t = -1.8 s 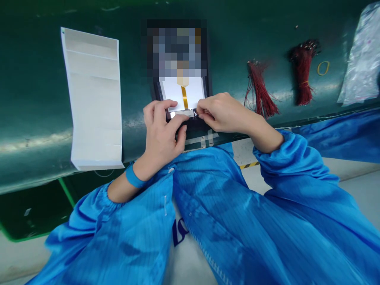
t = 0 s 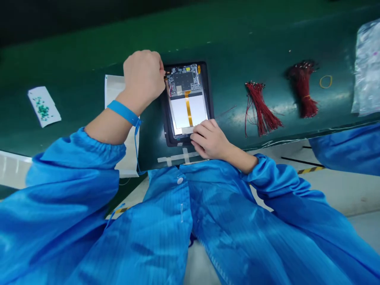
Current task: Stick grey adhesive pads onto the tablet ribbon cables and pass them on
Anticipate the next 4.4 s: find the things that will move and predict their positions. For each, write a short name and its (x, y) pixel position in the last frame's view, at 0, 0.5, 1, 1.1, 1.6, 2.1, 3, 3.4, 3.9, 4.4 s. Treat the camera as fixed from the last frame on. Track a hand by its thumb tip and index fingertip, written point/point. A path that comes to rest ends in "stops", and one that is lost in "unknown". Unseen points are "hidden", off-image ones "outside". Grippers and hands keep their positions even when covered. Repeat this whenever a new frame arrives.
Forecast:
open black tablet with ribbon cable: (187, 103) (187, 103) (187, 103) (188, 103) (213, 29) outside stops
open black tablet with ribbon cable: hidden hidden hidden hidden outside outside outside (83, 28) (195, 104) (184, 106)
white backing sheet of grey pads: (123, 131) (123, 131) (123, 131) (123, 131) (123, 131) (123, 131) (123, 131) (123, 131) (119, 131) (116, 127)
left hand: (170, 72)/(158, 75) (179, 81)/(164, 67) (172, 71)/(158, 70) (165, 71)/(154, 72) (31, 86)/(18, 96) (21, 121)/(29, 118) outside (95, 61)/(104, 65) (113, 147)/(93, 141) (116, 144)/(113, 134)
right hand: (193, 141)/(192, 141) (193, 141)/(192, 141) (191, 146)/(191, 144) (191, 146)/(190, 144) (208, 68)/(213, 63) (159, 94)/(162, 91) (105, 126)/(97, 126) (95, 16)/(126, 22) (200, 55)/(194, 53) (139, 166)/(129, 151)

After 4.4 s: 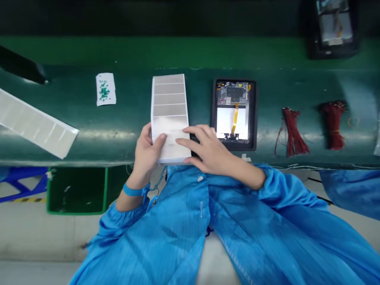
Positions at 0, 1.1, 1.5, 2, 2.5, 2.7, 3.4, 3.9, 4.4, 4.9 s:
white backing sheet of grey pads: (170, 119) (180, 130) (174, 138) (182, 138) (184, 133) (183, 133) (160, 138) (175, 120) (173, 109) (173, 109)
grey adhesive pad: hidden hidden hidden hidden hidden hidden (237, 126) (227, 136) stops
left hand: (167, 133)/(158, 125) (168, 144)/(143, 117) (162, 156)/(145, 123) (165, 157)/(160, 142) (175, 152)/(172, 143) (173, 147)/(172, 144) (135, 163)/(131, 154) (164, 166)/(164, 159) (196, 153)/(190, 127) (222, 147)/(225, 135)
right hand: (184, 157)/(178, 142) (190, 150)/(177, 133) (185, 164)/(176, 143) (188, 159)/(183, 144) (193, 145)/(190, 141) (191, 143)/(191, 136) (248, 135)/(245, 132) (233, 135)/(233, 138) stops

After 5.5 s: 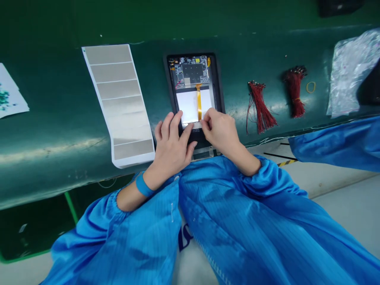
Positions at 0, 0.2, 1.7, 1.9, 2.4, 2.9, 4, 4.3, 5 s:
grey adhesive pad: (195, 125) (194, 126) (203, 122) (203, 123) (195, 125) stops
left hand: (193, 143)/(191, 125) (192, 143)/(191, 125) (205, 123)/(205, 120) (202, 122)/(202, 125) (189, 133)/(192, 128) (197, 134)/(199, 131) (199, 137)/(208, 131) (203, 139)/(208, 131) (170, 65)/(160, 66)
right hand: (205, 121)/(205, 123) (208, 127)/(200, 123) (217, 120)/(204, 103) (212, 121)/(202, 114) (213, 118)/(211, 123) (212, 125)/(209, 127) (213, 125)/(211, 127) (217, 122)/(213, 121) (209, 136)/(207, 135)

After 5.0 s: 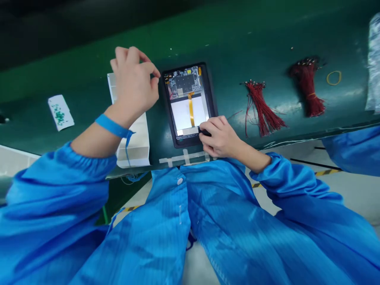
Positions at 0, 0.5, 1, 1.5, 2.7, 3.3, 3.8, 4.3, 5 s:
open black tablet with ribbon cable: (189, 105) (189, 105) (192, 105) (191, 56) outside stops
open black tablet with ribbon cable: hidden hidden hidden outside outside (73, 53) (200, 111) (193, 115) (193, 115)
white backing sheet of grey pads: (134, 135) (134, 135) (134, 135) (134, 135) (134, 135) (134, 135) (141, 126) (121, 120) (118, 123)
grey adhesive pad: (190, 131) (190, 131) (191, 132) (190, 81) (255, 5) stops
left hand: (164, 80)/(157, 81) (180, 79)/(167, 68) (175, 80)/(163, 69) (55, 118)/(54, 122) outside (113, 84)/(107, 60) (137, 158)/(120, 147) (95, 151)/(89, 135) (111, 152)/(120, 152)
right hand: (204, 141)/(202, 140) (205, 141)/(200, 138) (197, 146)/(198, 143) (195, 95)/(191, 94) (130, 78)/(123, 74) (95, 26)/(121, 35) (198, 74)/(193, 68) (127, 164)/(129, 160) (129, 153)/(123, 158)

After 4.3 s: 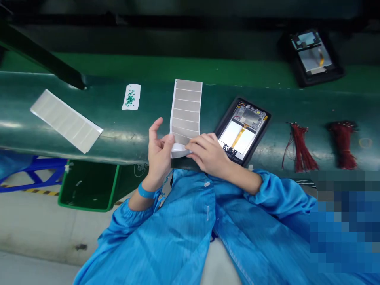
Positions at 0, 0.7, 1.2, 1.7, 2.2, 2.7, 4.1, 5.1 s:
open black tablet with ribbon cable: (242, 131) (242, 131) (242, 131) (230, 130) (230, 126) stops
white backing sheet of grey pads: (186, 118) (185, 120) (177, 124) (179, 115) stops
grey adhesive pad: hidden hidden hidden (245, 119) (230, 151) (229, 150) (233, 149) (244, 145)
left hand: (173, 136)/(163, 121) (191, 141)/(186, 143) (164, 146)/(158, 134) (209, 155)/(208, 141) (214, 154)/(215, 143) (219, 156)/(223, 150) (218, 161)/(226, 152) (238, 148)/(236, 150)
right hand: (185, 155)/(183, 152) (201, 146)/(194, 149) (255, 125)/(273, 100) (246, 126)/(250, 128) (238, 150)/(242, 153) (238, 148)/(240, 151) (253, 150)/(250, 148) (255, 138)/(254, 141)

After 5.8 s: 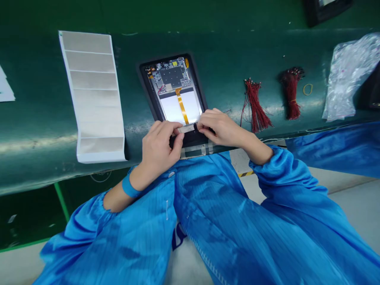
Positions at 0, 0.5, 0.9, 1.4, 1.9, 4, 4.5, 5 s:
left hand: (181, 134)/(182, 129) (187, 139)/(193, 133) (188, 137)/(198, 132) (152, 73)/(147, 76) (150, 65)/(141, 66) unknown
right hand: (200, 129)/(201, 134) (202, 128)/(200, 134) (200, 128)/(197, 129) (199, 127)/(198, 130) (200, 127)/(199, 131) (110, 56)/(102, 40) (103, 45)/(100, 36) outside

